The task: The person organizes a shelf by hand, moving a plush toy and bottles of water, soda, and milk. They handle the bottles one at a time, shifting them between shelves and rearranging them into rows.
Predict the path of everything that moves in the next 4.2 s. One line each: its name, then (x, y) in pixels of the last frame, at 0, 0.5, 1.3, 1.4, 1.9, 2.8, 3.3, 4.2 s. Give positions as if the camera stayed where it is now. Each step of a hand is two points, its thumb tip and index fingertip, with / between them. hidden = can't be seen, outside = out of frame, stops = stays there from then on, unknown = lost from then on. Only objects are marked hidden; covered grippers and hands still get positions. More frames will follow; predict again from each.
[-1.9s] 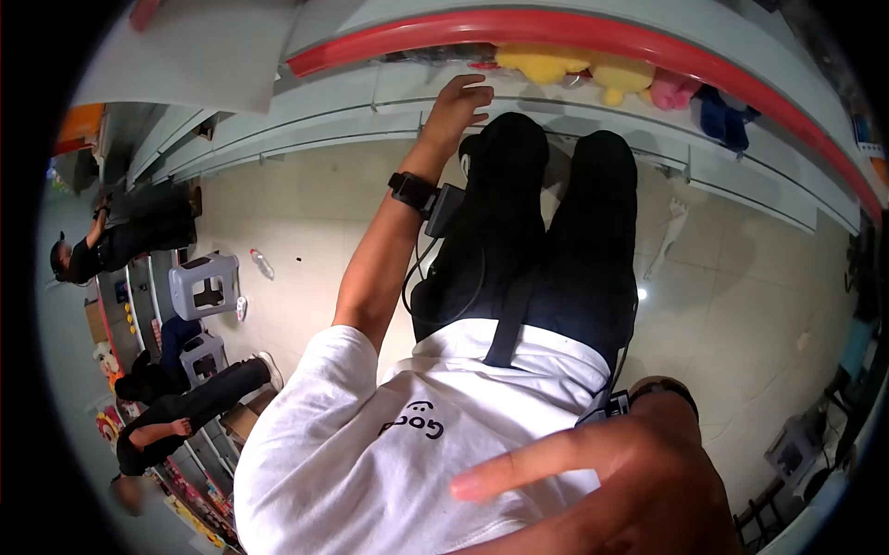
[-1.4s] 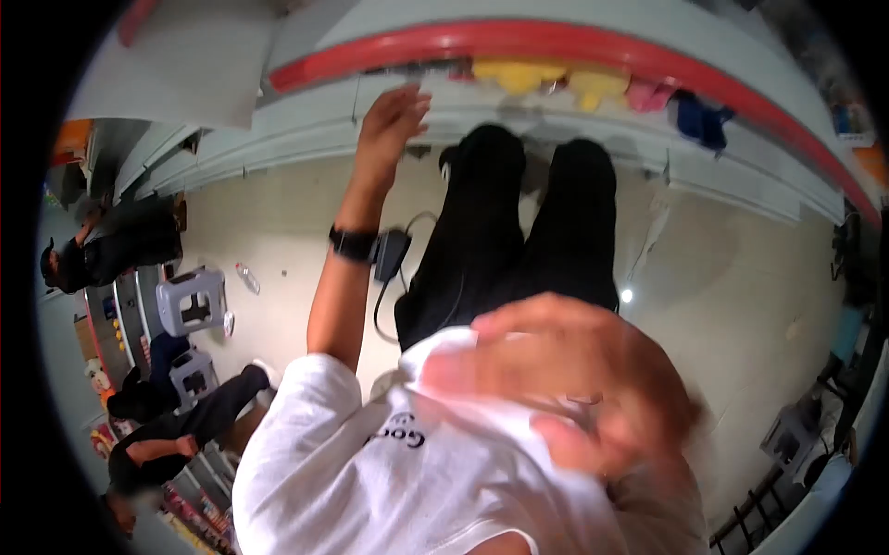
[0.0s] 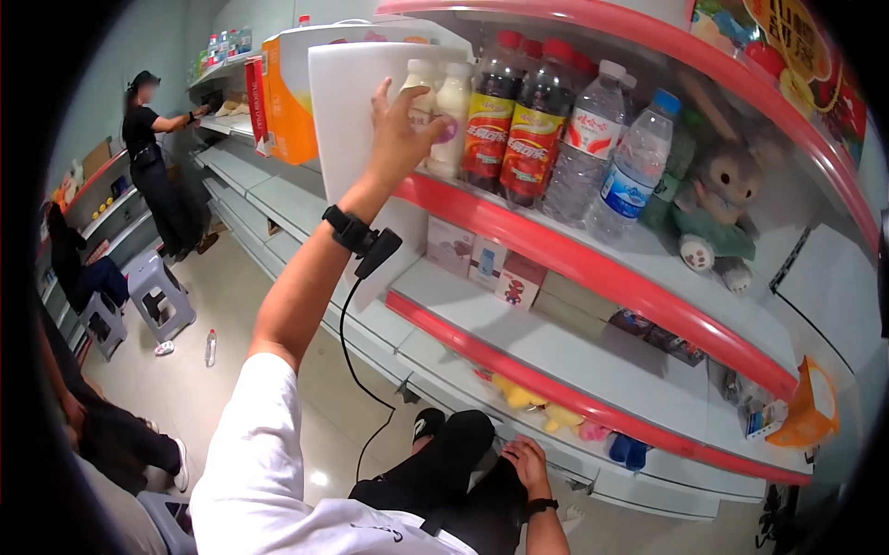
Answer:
clear water bottle with blue cap: (635, 168) (635, 168) (684, 176) (659, 226) (446, 334) (639, 324) (632, 327) (622, 326)
left hand: (445, 122)/(429, 87) (632, 199)/(660, 143) (668, 217)/(710, 186) (671, 285)/(697, 226) (450, 383)/(458, 314) (642, 321)/(664, 301) (649, 320)/(664, 300) (603, 273)/(606, 243)
right hand: (522, 444)/(517, 438) (520, 444)/(515, 437) (522, 445)/(518, 438) (522, 444)/(518, 437) (519, 441)/(514, 435) (546, 453)/(544, 446) (551, 457)/(547, 450) (717, 272)/(712, 261)

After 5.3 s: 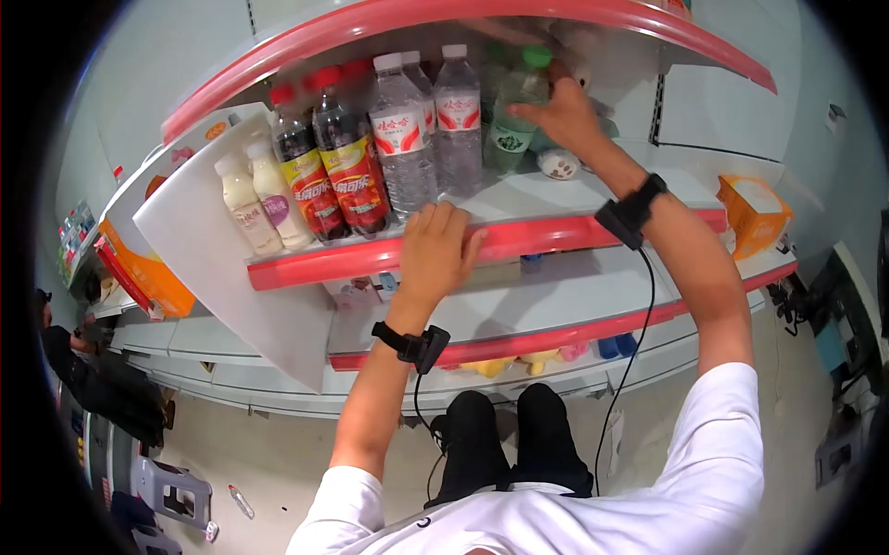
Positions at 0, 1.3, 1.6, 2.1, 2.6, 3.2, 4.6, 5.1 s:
green plastic bottle: (515, 118) (575, 276) (567, 257) (554, 260) stops
green plastic bottle: (493, 90) (493, 90) (493, 90) (493, 90) (493, 90) hidden (596, 263) (577, 258)
right hand: (510, 108)/(536, 60) (576, 283)/(582, 248) (567, 240)/(573, 221) (562, 232)/(569, 219) (624, 164)/(600, 156) (474, 87)/(495, 87) (592, 264)/(600, 230) (587, 229)/(594, 212)

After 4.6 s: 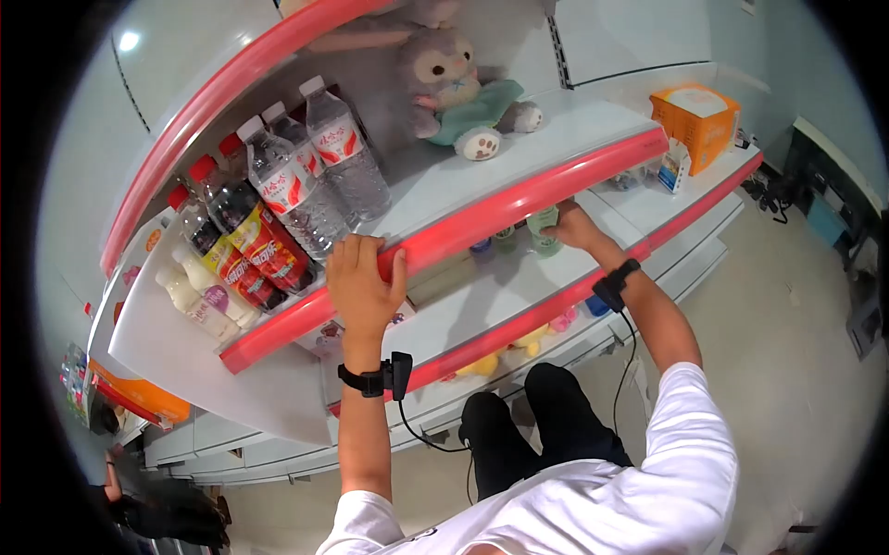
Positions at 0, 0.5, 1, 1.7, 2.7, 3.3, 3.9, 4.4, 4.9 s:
green plastic bottle: (543, 230) (527, 231) stops
water bottle with red and white label: (343, 150) (343, 150) (343, 150) (371, 135) (566, 266) (592, 215) (551, 219) hidden hidden
left hand: (399, 251)/(381, 246) (399, 254)/(380, 246) (394, 255)/(375, 247) (398, 252)/(381, 244) (400, 252)/(383, 240) (400, 255)/(384, 243) (398, 255)/(382, 244) (393, 260)/(376, 247) (379, 265)/(364, 260)
right hand: (541, 232)/(537, 196) (528, 198)/(529, 178) (503, 286)/(501, 274) (366, 155)/(383, 113) (547, 258)/(569, 231) (592, 208)/(595, 181) (547, 195)/(545, 177) (558, 204)/(557, 189) (384, 334)/(318, 271)

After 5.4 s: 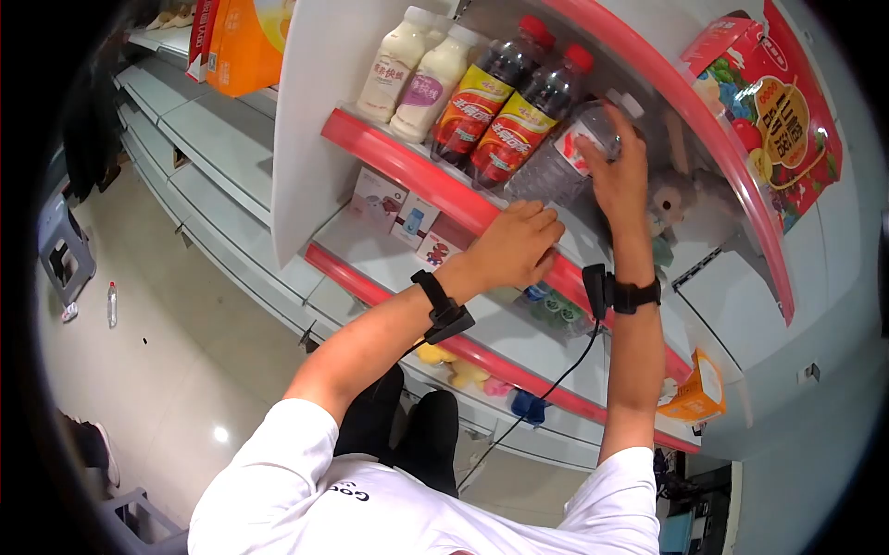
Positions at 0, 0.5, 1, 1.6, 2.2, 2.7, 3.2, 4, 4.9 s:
water bottle with red and white label: (569, 155) (660, 411) (602, 372) (586, 343) hidden hidden hidden hidden hidden
water bottle with red and white label: (575, 145) (575, 145) (575, 145) (575, 145) (575, 145) (575, 145) (575, 145) (696, 323) (621, 375)
right hand: (578, 141)/(603, 105) (658, 428)/(704, 417) (601, 383)/(615, 361) (612, 338)/(621, 327) (617, 340)/(622, 332) (586, 366)/(582, 360) (613, 133)/(629, 94) (688, 350)/(752, 347) (628, 382)/(648, 364)

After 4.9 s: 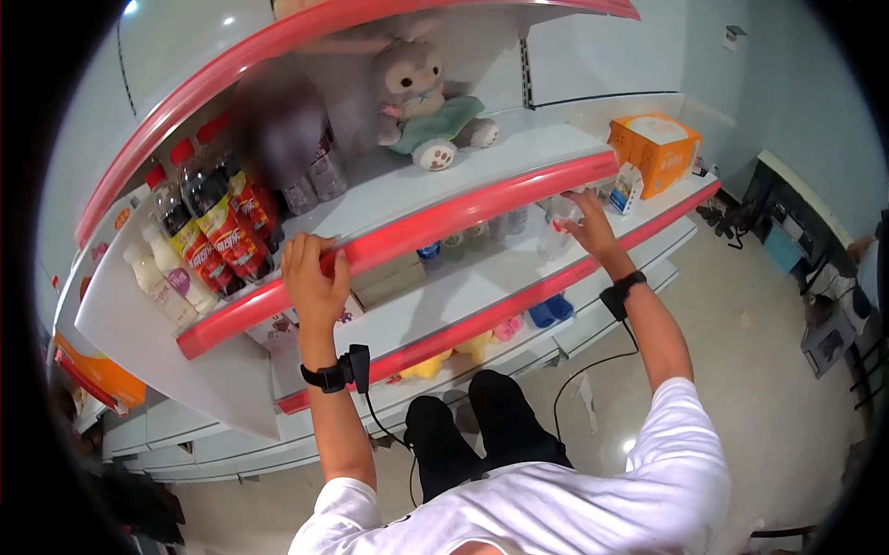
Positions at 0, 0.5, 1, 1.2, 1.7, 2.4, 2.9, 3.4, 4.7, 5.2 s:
water bottle with red and white label: (560, 225) (541, 217) hidden hidden hidden hidden hidden hidden hidden hidden
small bottle with purple cap: (324, 164) (324, 164) (324, 164) (324, 164) (324, 164) (318, 153) (329, 152) (363, 163) (320, 373) (291, 348)
small bottle with purple cap: (296, 187) (296, 187) (296, 187) (296, 187) (296, 187) (282, 169) (293, 169) (314, 186) (291, 394) (267, 358)
left hand: (338, 254)/(327, 248) (337, 253)/(329, 248) (337, 252)/(330, 246) (335, 253)/(329, 246) (337, 255)/(326, 248) (337, 261)/(323, 250) (338, 259)/(320, 253) (338, 258)/(324, 248) (302, 399)/(276, 383) (272, 358)/(251, 342)
right hand: (567, 225)/(563, 194) (547, 196)/(545, 184) (549, 193)/(547, 181) (550, 194)/(548, 182) (531, 255)/(524, 249) (255, 131)/(257, 114) (255, 132)/(266, 116) (277, 136)/(291, 116) (267, 372)/(266, 352) (264, 305)/(241, 313)

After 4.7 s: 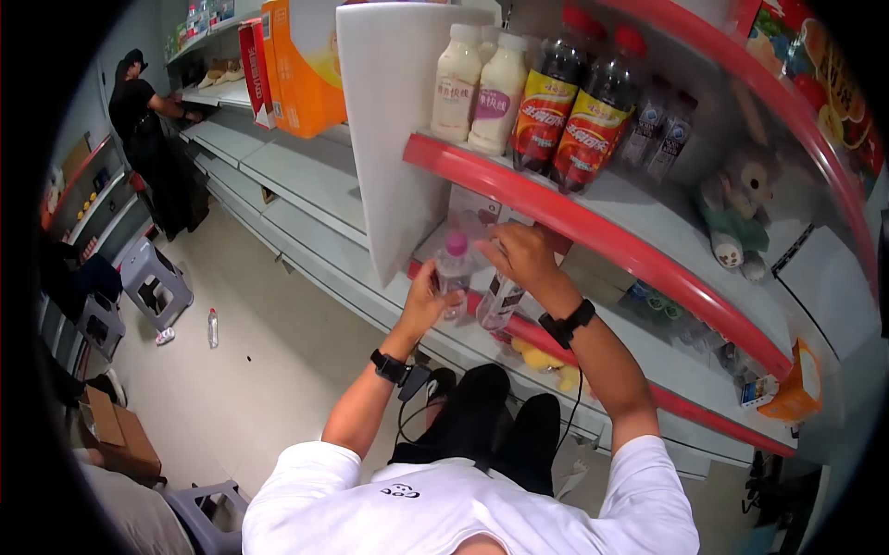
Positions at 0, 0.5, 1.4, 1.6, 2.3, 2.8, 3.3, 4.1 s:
small bottle with purple cap: (503, 293) (480, 243) (483, 225) (473, 227) stops
small bottle with purple cap: (453, 277) (451, 228) (454, 218) stops
small bottle with purple cap: (670, 139) (670, 139) (670, 139) (670, 139) (670, 139) (668, 148) (688, 177) (531, 342)
small bottle with purple cap: (642, 128) (642, 128) (642, 128) (642, 128) (642, 128) (641, 132) (658, 150) (499, 331)
left hand: (463, 293)/(453, 257) (456, 231)/(451, 201) (460, 241)/(443, 210) (455, 240)/(440, 208) (454, 242)/(433, 208) (452, 243)/(433, 208) (448, 242)/(433, 209) (451, 330)/(438, 299)
right hand: (477, 251)/(494, 236) (500, 192)/(479, 178) (495, 215)/(494, 201) (482, 217)/(483, 205) (665, 130)/(662, 125) (651, 86)/(654, 75) (689, 104)/(696, 102) (512, 298)/(534, 299)

